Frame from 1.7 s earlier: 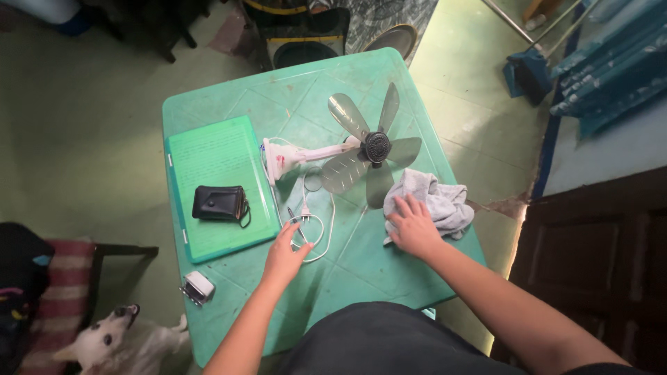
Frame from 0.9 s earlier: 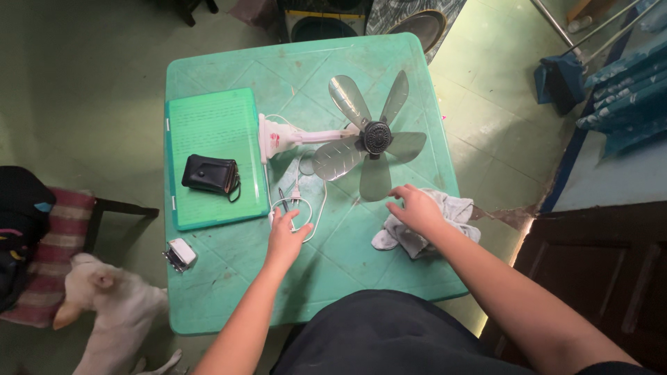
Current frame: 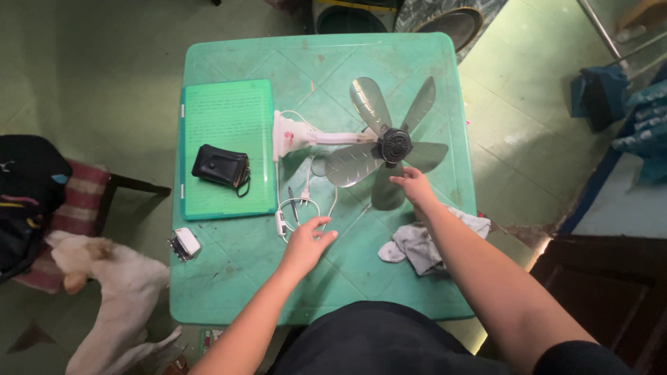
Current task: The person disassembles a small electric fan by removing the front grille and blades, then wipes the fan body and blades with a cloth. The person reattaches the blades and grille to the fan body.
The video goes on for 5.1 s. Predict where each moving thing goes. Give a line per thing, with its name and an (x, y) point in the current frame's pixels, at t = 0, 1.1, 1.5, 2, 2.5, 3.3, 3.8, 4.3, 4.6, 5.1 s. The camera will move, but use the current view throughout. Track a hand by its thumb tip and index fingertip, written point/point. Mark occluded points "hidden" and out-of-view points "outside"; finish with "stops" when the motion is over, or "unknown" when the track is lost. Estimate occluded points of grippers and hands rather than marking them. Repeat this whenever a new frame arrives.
white clip fan body with black hub: (340, 139) (338, 166) (318, 188) (312, 196) (309, 194) (307, 190) (277, 177) (289, 181) (293, 179) (295, 180)
translucent gray fan blade: (388, 189) (388, 191) (364, 201) (356, 213) (350, 211) (340, 211) (367, 197) (375, 223) (341, 248) (341, 248)
translucent gray fan blade: (426, 156) (416, 102) (369, 130) (360, 149) (356, 144) (362, 141) (307, 114) (330, 123) (341, 130) (378, 150)
translucent gray fan blade: (420, 103) (314, 78) (256, 151) (245, 176) (241, 174) (245, 165) (193, 147) (213, 149) (223, 141) (256, 132)
translucent gray fan blade: (370, 104) (281, 158) (271, 201) (270, 237) (270, 233) (266, 226) (228, 225) (241, 220) (240, 213) (244, 200)
translucent gray fan blade: (351, 165) (333, 206) (335, 229) (328, 233) (329, 229) (320, 225) (292, 216) (305, 221) (301, 216) (289, 216)
left hand: (336, 235)/(328, 219) (299, 205)/(255, 188) (323, 224)/(302, 189) (310, 228)/(311, 188) (306, 222)/(307, 185) (303, 217)/(304, 177) (268, 203)/(262, 164) (283, 209)/(280, 171) (282, 205)/(279, 169) (274, 201)/(264, 148)
right hand: (391, 177)/(401, 168) (377, 172)/(376, 163) (352, 199)/(353, 190) (348, 210)/(351, 205) (350, 205)/(346, 202) (344, 202)/(346, 194) (381, 180)/(386, 174) (380, 196)/(375, 190) (378, 171)/(396, 132) (323, 179)/(327, 180)

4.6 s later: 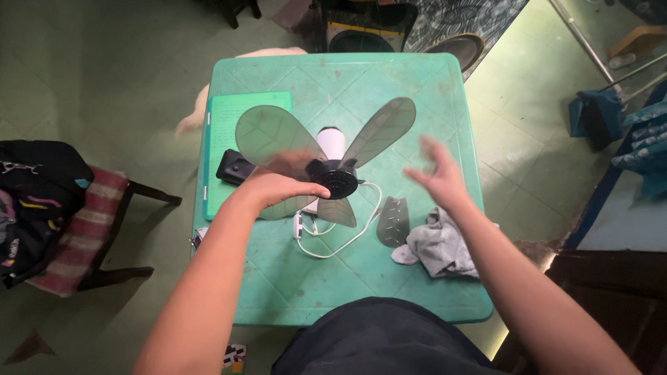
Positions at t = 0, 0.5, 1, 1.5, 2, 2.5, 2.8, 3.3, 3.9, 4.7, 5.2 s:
translucent gray fan blade: (382, 129) (416, 148) (375, 183) (369, 194) (365, 195) (364, 200) (367, 202) (370, 205) (388, 215) (390, 244) (390, 244)
translucent gray fan blade: (275, 136) (305, 130) (380, 118) (390, 133) (385, 123) (389, 133) (383, 122) (394, 138) (377, 123) (374, 164) (369, 197)
translucent gray fan blade: (281, 206) (286, 195) (277, 123) (289, 107) (286, 101) (294, 103) (287, 100) (300, 104) (281, 98) (324, 101) (378, 137)
translucent gray fan blade: (337, 211) (326, 211) (270, 189) (261, 169) (263, 166) (259, 167) (259, 169) (259, 167) (251, 166) (252, 147) (272, 135)
left hand: (326, 198)/(319, 166) (317, 194)/(308, 146) (331, 196)/(338, 196) (326, 175)/(321, 156) (322, 170)/(318, 158) (325, 170)/(317, 159) (323, 169)/(313, 156) (329, 175)/(323, 162) (313, 167)/(306, 157) (322, 181)/(308, 155) (329, 187)/(309, 162)
right hand: (406, 173)/(422, 138) (364, 175)/(366, 175) (357, 185)/(358, 176) (351, 189)/(353, 182) (349, 186)/(361, 184) (347, 189)/(357, 187) (347, 187)/(361, 185) (360, 199)/(369, 193) (383, 208)/(388, 203) (369, 172)/(366, 144) (352, 195)/(360, 190)

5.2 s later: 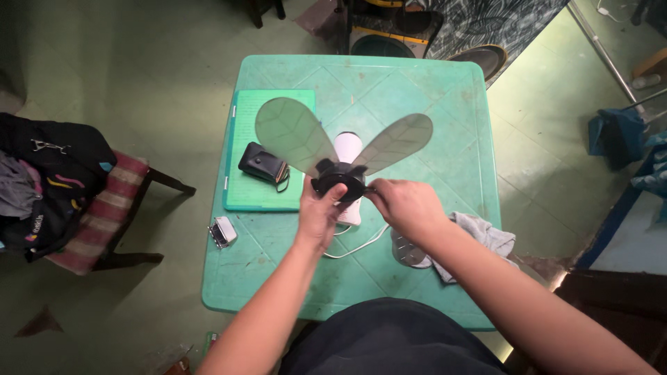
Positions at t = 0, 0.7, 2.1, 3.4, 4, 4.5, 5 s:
translucent gray fan blade: (384, 200) (384, 199) (382, 201) (381, 201) (411, 235) (400, 253) (400, 253)
translucent gray fan blade: (396, 142) (398, 141) (404, 136) (399, 131) (393, 127) (387, 174) (384, 208)
translucent gray fan blade: (293, 133) (298, 128) (310, 111) (306, 108) (298, 104) (350, 108) (417, 154)
left hand: (345, 188)/(326, 162) (344, 182)/(332, 167) (351, 182)/(335, 162) (345, 177)/(331, 162) (338, 175)/(326, 160) (350, 190)/(326, 148) (357, 189)/(336, 165)
right hand: (366, 196)/(375, 192) (366, 200)/(378, 200) (362, 198)/(374, 196) (367, 195)/(374, 193) (413, 225)/(424, 214) (374, 185)/(382, 169) (370, 203)/(381, 202)

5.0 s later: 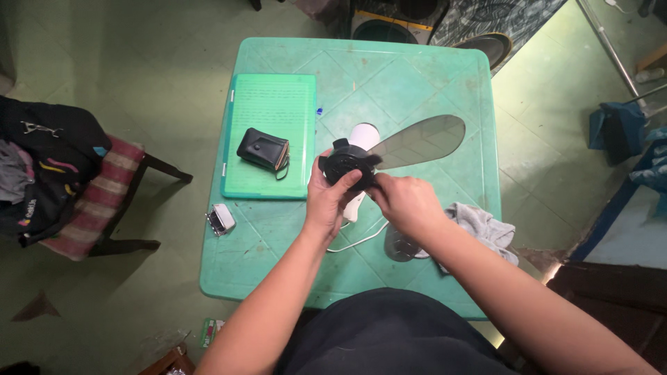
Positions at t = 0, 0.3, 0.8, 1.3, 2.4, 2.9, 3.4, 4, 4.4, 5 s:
white clip fan body with black hub: (350, 169) (348, 167) (320, 151) (332, 159) (340, 165) stops
translucent gray fan blade: (384, 196) (381, 197) (384, 207) (399, 219) (399, 243) stops
translucent gray fan blade: (420, 141) (418, 142) (376, 98) (394, 115) (374, 194) (378, 193) (376, 193) (388, 195) (383, 194) (377, 195)
left hand: (357, 176)/(336, 150) (353, 169)/(336, 148) (315, 144)/(305, 135) (331, 154)/(326, 145) (354, 173)/(337, 158) (360, 174)/(341, 154) (360, 171)/(339, 153) (344, 160)/(338, 157) (357, 173)/(342, 155) (350, 169)/(336, 153)
right hand: (370, 190)/(381, 189) (367, 189)/(378, 189) (374, 198)/(378, 196) (396, 200)/(395, 191) (361, 189)/(370, 188) (367, 191)/(375, 190) (365, 190)/(376, 187) (390, 209)/(388, 175) (368, 188)/(369, 182) (364, 189)/(368, 183)

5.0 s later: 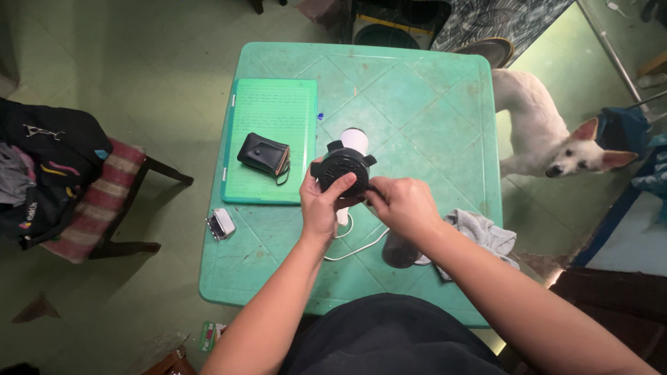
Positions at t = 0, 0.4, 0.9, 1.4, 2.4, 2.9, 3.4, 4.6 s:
white clip fan body with black hub: (345, 172) (347, 171) (343, 171) (346, 172) (351, 176) (350, 175) (321, 160) (323, 182)
gray cloth: (476, 239) (476, 239) (476, 239) (476, 239) (476, 239) (476, 239) (476, 239) (494, 237)
translucent gray fan blade: (379, 200) (381, 198) (377, 201) (379, 201) (389, 204) (387, 202) (397, 219) (392, 251)
left hand: (353, 174)/(339, 158) (353, 176)/(340, 157) (350, 173)/(338, 156) (353, 175)/(341, 158) (363, 178)/(347, 158) (360, 176)/(345, 158) (319, 151)/(310, 144) (323, 186)/(306, 166)
right hand: (367, 194)/(370, 188) (367, 196)/(373, 191) (365, 194)/(378, 192) (367, 195)/(378, 194) (376, 206)/(381, 203) (375, 201)/(383, 196) (389, 216)/(388, 210) (507, 213)/(497, 201)

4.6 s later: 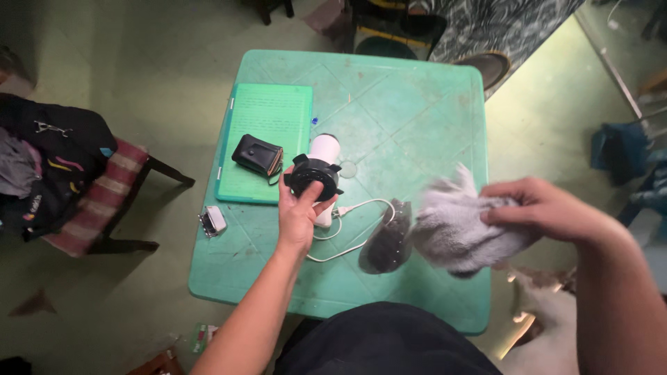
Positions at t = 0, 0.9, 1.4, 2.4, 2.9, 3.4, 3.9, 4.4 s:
white clip fan body with black hub: (316, 179) (314, 196) (332, 203) (314, 204) (323, 194) (326, 183) (315, 180) (312, 196)
gray cloth: (464, 226) (276, 209) (350, 168) (296, 202) (319, 189) (363, 185) (350, 156) (357, 141)
left hand: (315, 183)/(301, 164) (283, 169)/(337, 158) (324, 183)/(339, 175) (309, 166)/(317, 181) (319, 213)/(314, 186) (337, 184)/(329, 171) (338, 170)/(333, 156) (344, 190)/(332, 176)
right hand: (494, 215)/(486, 204) (313, 190)/(321, 168) (395, 149)/(389, 141) (342, 234)/(333, 185) (345, 210)/(350, 174) (369, 198)/(361, 190) (348, 199)/(379, 146) (470, 133)/(464, 113)

